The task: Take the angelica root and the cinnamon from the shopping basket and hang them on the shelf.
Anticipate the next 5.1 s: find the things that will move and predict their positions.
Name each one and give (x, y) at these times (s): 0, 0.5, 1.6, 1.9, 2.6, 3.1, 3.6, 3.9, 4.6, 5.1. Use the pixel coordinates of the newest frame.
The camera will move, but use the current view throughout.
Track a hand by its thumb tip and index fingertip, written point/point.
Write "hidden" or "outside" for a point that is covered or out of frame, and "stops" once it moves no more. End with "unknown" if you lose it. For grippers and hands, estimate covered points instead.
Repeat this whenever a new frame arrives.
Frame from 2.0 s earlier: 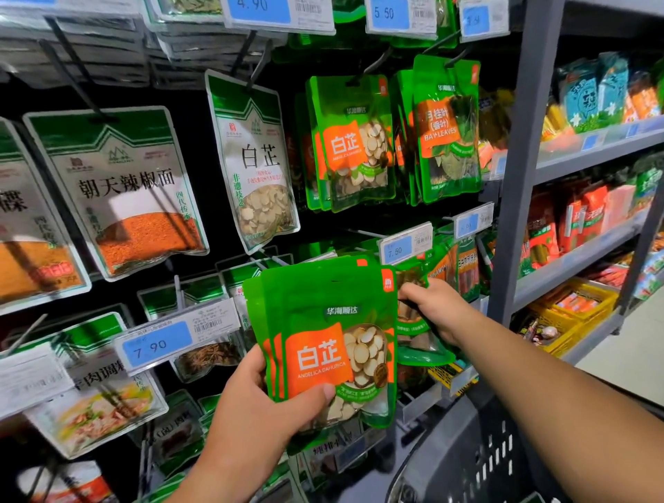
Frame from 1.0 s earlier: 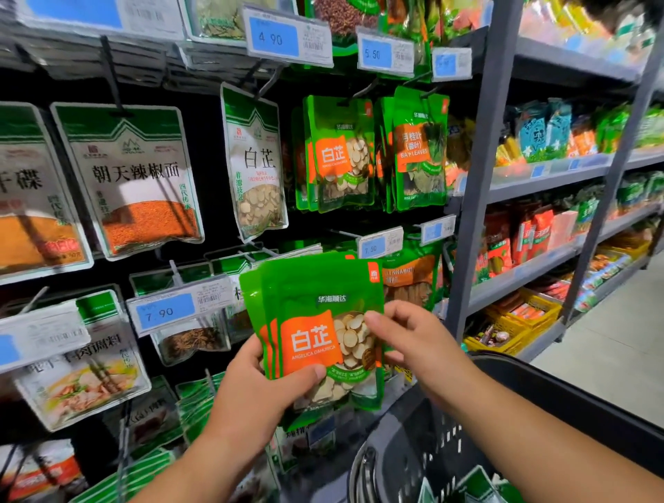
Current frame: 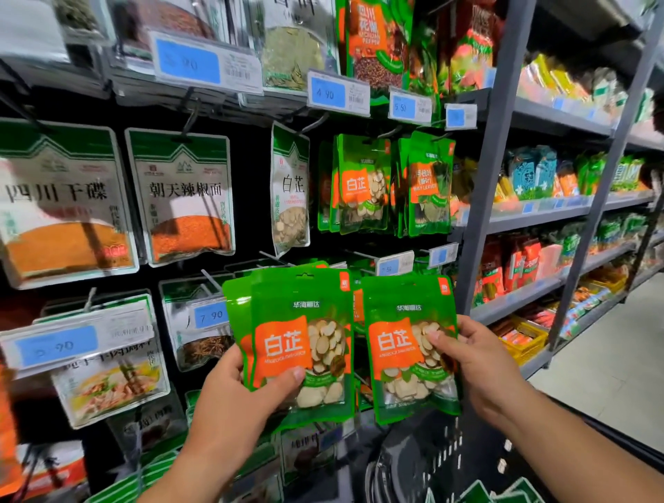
green angelica root packet: (412, 347) (417, 246) (393, 191) (389, 189) hidden hidden hidden hidden hidden hidden
green angelica root packet: (304, 347) (326, 213) (328, 148) (329, 150) (375, 162) (414, 191) (418, 197) (411, 190) (407, 191) (397, 192)
green angelica root packet: (241, 327) (256, 192) (263, 123) (265, 126) (311, 142) (334, 164) (335, 166) (335, 168) (341, 172) (343, 172)
left hand: (305, 372)/(285, 349) (322, 247)/(304, 220) (325, 172)/(307, 150) (326, 178)/(307, 156) (378, 181)/(348, 165) (348, 185)/(338, 171) (342, 178)/(333, 166) (341, 178)/(333, 166) (348, 185)/(341, 171) (352, 183)/(342, 170)
right hand: (427, 335)/(427, 323) (429, 231)/(429, 225) (401, 173)/(407, 169) (400, 175)/(421, 178) (397, 158)/(397, 166) (436, 168)/(435, 174) (433, 167)/(428, 177) (426, 163)/(423, 174) (418, 164)/(419, 172) (410, 170)/(427, 179)

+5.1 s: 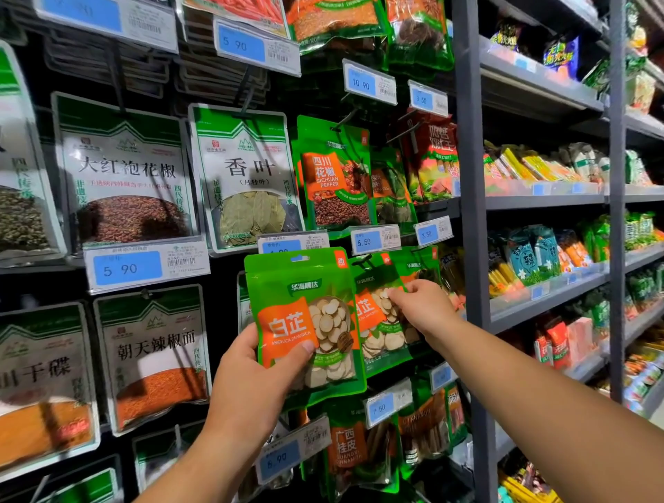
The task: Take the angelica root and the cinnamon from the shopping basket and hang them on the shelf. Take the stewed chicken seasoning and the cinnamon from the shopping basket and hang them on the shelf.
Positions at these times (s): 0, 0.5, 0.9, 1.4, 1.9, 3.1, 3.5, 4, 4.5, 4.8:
green angelica root packet: (305, 326) (311, 332) (356, 348) (375, 318) (369, 317) (343, 308) stops
left hand: (311, 343)/(301, 328) (314, 352)/(302, 333) (362, 364)/(348, 346) (374, 331)/(329, 269) (368, 326)/(329, 276) (381, 378)/(360, 321) outside/(503, 472) outside outside outside
right hand: (390, 290)/(407, 302) (384, 282)/(400, 293) (369, 325)/(386, 291) (386, 292)/(403, 259) (379, 291)/(396, 263) (432, 374)/(430, 318) outside/(604, 502) outside outside outside

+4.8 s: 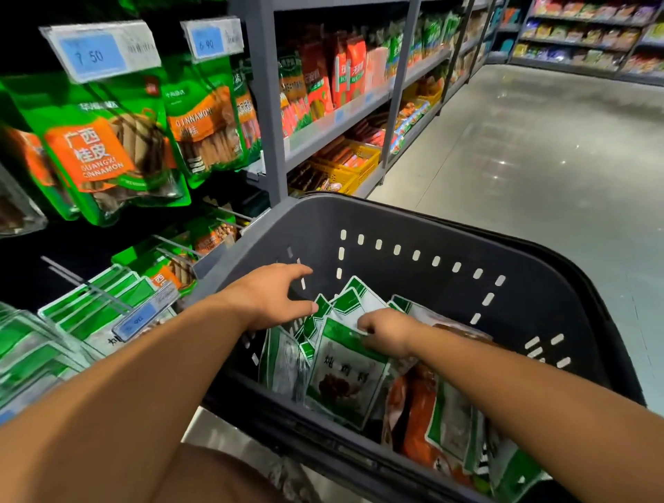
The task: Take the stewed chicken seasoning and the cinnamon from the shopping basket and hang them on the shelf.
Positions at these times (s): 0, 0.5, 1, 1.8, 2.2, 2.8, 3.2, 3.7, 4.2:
stewed chicken seasoning packet: (345, 373) (329, 280) (300, 266) (290, 257) (284, 247) (281, 270) (252, 260) (243, 248) (241, 236)
white and green cinnamon packet: (361, 301) (361, 301) (361, 301) (359, 321) (384, 268) (336, 268) (300, 260) (291, 258) (289, 256)
white and green cinnamon packet: (400, 340) (400, 340) (400, 340) (400, 340) (400, 340) (400, 340) (400, 340) (381, 326) (398, 240)
left hand: (317, 305)/(310, 265) (323, 304)/(330, 270) (298, 273)/(299, 253) (293, 264)/(295, 247) (288, 248)/(284, 233) (321, 260)/(320, 244) (300, 258)/(294, 237) (293, 259)/(285, 238) (295, 251)/(284, 236)
right hand: (366, 339)/(369, 340) (360, 254)/(360, 255) (345, 265)/(352, 250) (367, 297)/(371, 300) (416, 236)/(413, 233) (371, 217)/(372, 215) (375, 255)/(377, 254) (388, 315)/(387, 312) (426, 239)/(424, 238)

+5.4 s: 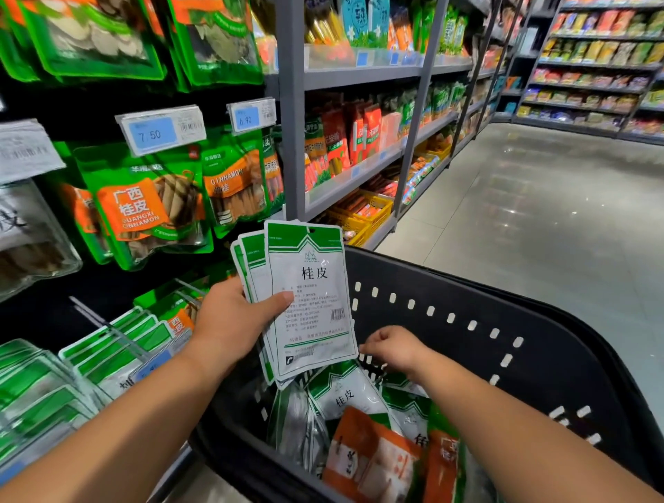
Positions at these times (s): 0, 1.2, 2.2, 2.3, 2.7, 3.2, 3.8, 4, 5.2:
stewed chicken seasoning packet: (242, 280) (242, 274) hidden hidden hidden outside outside hidden hidden
white and green cinnamon packet: (257, 290) (258, 280) hidden hidden hidden outside outside outside hidden
white and green cinnamon packet: (348, 399) (424, 316) outside outside outside outside outside outside (16, 380)
right hand: (358, 349)/(366, 355) (447, 293)/(437, 290) (137, 178)/(100, 167) (87, 177)/(44, 170) (45, 227)/(14, 233) (36, 258)/(13, 275) outside outside (81, 291)/(70, 278)

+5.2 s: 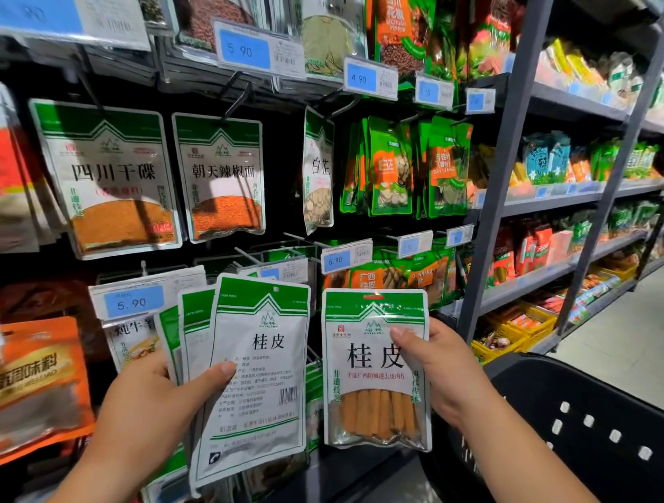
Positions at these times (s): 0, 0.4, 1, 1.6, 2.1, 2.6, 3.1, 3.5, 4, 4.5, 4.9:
stewed chicken seasoning packet: (171, 342) (115, 350) (155, 310) (166, 299) (159, 302) (148, 296) (160, 294) (164, 298) (191, 302) (191, 298) (174, 291)
white and green cinnamon packet: (197, 342) (148, 350) (185, 311) (192, 297) (187, 295) (178, 293) (188, 290) (197, 293) (226, 341) (238, 341) (251, 327)
white and green cinnamon packet: (252, 375) (218, 383) (264, 334) (270, 323) (265, 326) (259, 321) (266, 319) (271, 325) (297, 326) (311, 321) (346, 290)
white and green cinnamon packet: (377, 368) (372, 382) (357, 341) (352, 329) (342, 324) (338, 314) (331, 303) hidden hidden hidden hidden
left hand: (235, 363)/(219, 384) (191, 371)/(186, 370) (234, 331)/(230, 350) (241, 320)/(241, 311) (232, 324)/(228, 306) (225, 320)/(223, 307) (231, 318)/(231, 304) (235, 319)/(232, 306) (241, 315)/(246, 305) (236, 306)/(246, 310) (218, 298)/(223, 324)
right hand: (394, 331)/(387, 323) (385, 336)/(374, 319) (363, 294)/(357, 288) (358, 286)/(351, 281) (347, 309)/(342, 315) (336, 324)/(332, 327) (334, 312)/(346, 330) (298, 307)/(297, 320) (318, 327)/(311, 309) (337, 316)/(325, 298) (364, 292)/(359, 272)

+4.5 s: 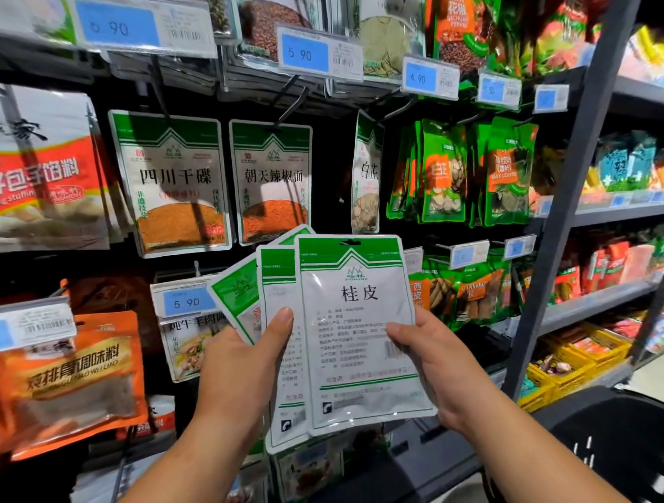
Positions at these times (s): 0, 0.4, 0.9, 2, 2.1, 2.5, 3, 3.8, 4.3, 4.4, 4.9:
stewed chicken seasoning packet: (241, 301) (226, 293) (231, 293) (198, 275) (201, 276) (214, 277) (224, 276) (224, 278) (228, 277) stops
white and green cinnamon packet: (284, 347) (298, 334) (309, 332) (285, 308) (287, 309) (300, 310) (306, 311) (305, 312) (307, 311) (307, 311) (311, 316)
white and green cinnamon packet: (358, 332) (396, 301) (373, 300) (409, 352) (411, 354) (404, 341) (411, 338) (403, 335) (390, 329) (386, 325) (383, 317)
left hand: (283, 312)/(293, 315) (267, 302)/(270, 328) (274, 295)/(259, 357) (246, 282)/(255, 289) (248, 282)/(257, 287) (265, 283)/(265, 276) (269, 284)/(275, 282) (269, 287)/(277, 285) (272, 286)/(278, 281) (272, 286)/(280, 281) (276, 292)/(281, 285)
right hand: (385, 328)/(373, 308) (416, 305)/(412, 282) (381, 305)/(381, 311) (431, 369)/(436, 352) (435, 371)/(439, 356) (419, 358)/(425, 342) (421, 354)/(430, 339) (419, 349)/(424, 338) (399, 333)/(402, 325) (393, 330)/(396, 323) (394, 314)/(410, 308)

